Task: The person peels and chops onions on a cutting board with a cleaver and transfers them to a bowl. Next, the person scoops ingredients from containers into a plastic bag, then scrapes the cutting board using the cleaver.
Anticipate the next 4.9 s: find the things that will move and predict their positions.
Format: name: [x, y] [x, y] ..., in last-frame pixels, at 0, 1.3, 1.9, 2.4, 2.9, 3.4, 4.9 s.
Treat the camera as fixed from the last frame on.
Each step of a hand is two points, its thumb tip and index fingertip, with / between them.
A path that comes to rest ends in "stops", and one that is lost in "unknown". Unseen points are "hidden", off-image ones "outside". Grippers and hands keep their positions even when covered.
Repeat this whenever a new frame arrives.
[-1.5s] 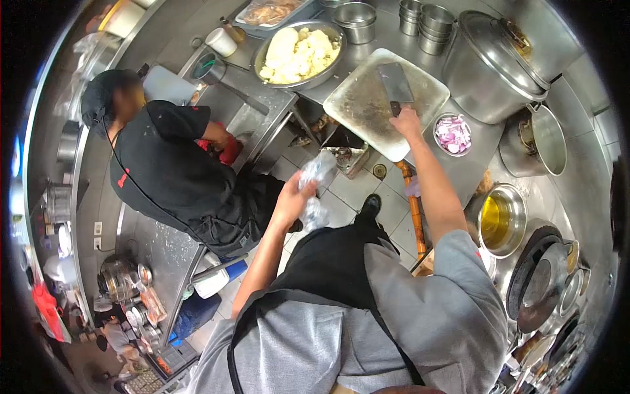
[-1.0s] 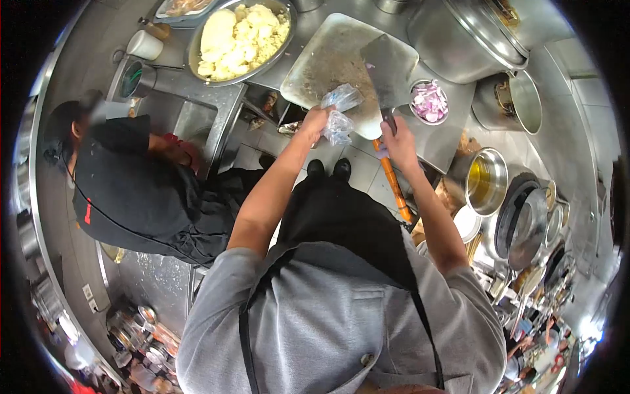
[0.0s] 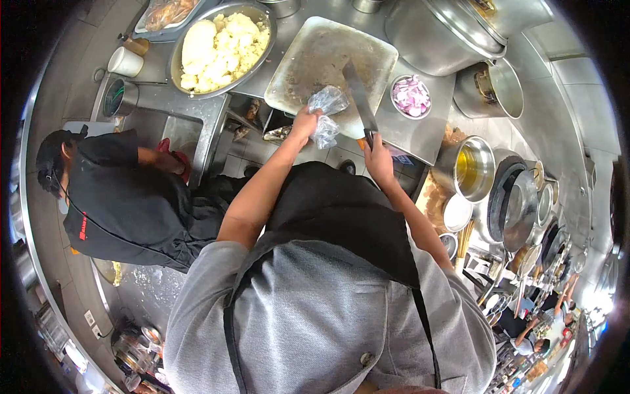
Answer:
steel cleaver: [359, 97] [357, 108] [362, 102] [353, 106] [374, 94] [361, 102] [365, 103]
clear plastic bag: [326, 113] [339, 109] [340, 101] [339, 104] [338, 111] [338, 116] [344, 110]

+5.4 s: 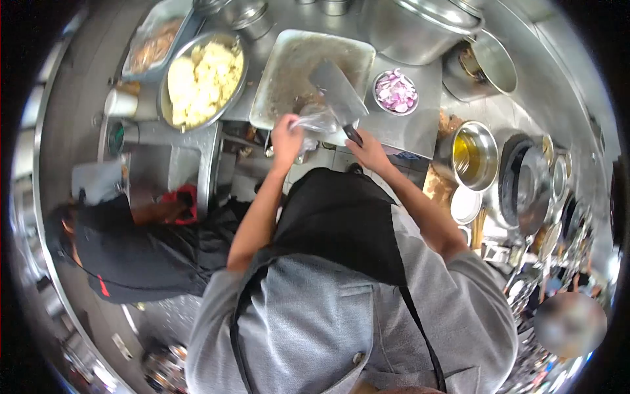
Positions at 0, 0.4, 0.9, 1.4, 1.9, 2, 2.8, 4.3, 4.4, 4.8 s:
steel cleaver: [339, 96] [323, 70] [324, 72] [324, 72] [324, 72] [324, 72] [324, 72] [324, 72] [324, 72] [317, 68]
clear plastic bag: [315, 124] [306, 126] [380, 120] [393, 87] [391, 85] [392, 84] [331, 27] hidden hidden hidden
small steel bowl of chopped red onion: [396, 92] [396, 92] [396, 92] [392, 94] [391, 95] [391, 94] [347, 54] hidden hidden hidden
left hand: [296, 127]/[297, 120] [291, 124]/[291, 120] [384, 114]/[376, 102] [386, 96]/[367, 88] [388, 101]/[386, 91] [390, 97]/[389, 93] [327, 62]/[324, 50] unknown
right hand: [347, 142]/[353, 134] [325, 107]/[330, 94] [384, 113]/[384, 102] [400, 102]/[404, 82] [392, 96]/[403, 78] [392, 97]/[405, 74] [388, 36]/[393, 9] unknown

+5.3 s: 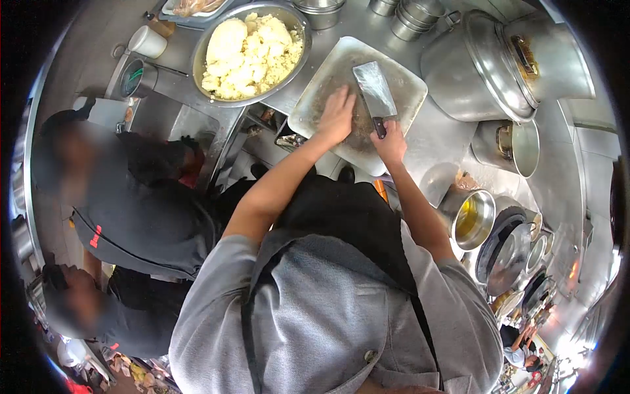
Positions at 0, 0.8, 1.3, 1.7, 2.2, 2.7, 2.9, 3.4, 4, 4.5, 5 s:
steel cleaver: [375, 93] [376, 94] [386, 108] stops
left hand: [349, 114]/[351, 93] [334, 120]/[305, 102] [331, 124]/[299, 112] [333, 121]/[296, 114] [333, 122]/[297, 112] [333, 122]/[298, 112] [334, 121]/[298, 112] [334, 121]/[296, 113] [335, 126]/[298, 118] [335, 128]/[299, 123] [336, 128]/[300, 123]
right hand: [374, 133]/[386, 126] [376, 134]/[387, 125] [390, 144]/[402, 136] [391, 142]/[402, 134] [391, 142]/[402, 135] [390, 143]/[403, 135] [390, 143]/[403, 135] [390, 143]/[403, 135] [391, 145]/[416, 134] stops

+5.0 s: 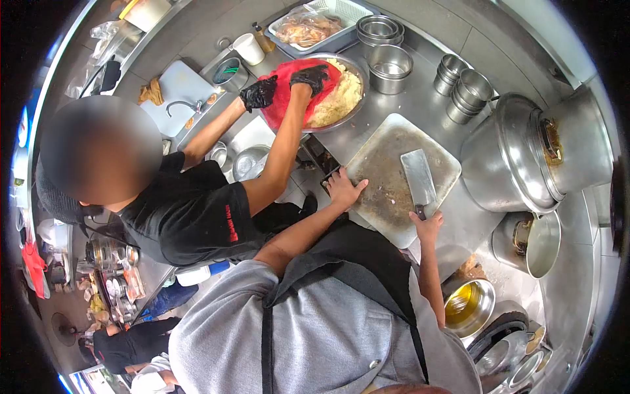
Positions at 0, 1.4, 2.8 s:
left hand: [368, 182]/[341, 168] [373, 15]/[355, 14] [375, 176]/[357, 162]

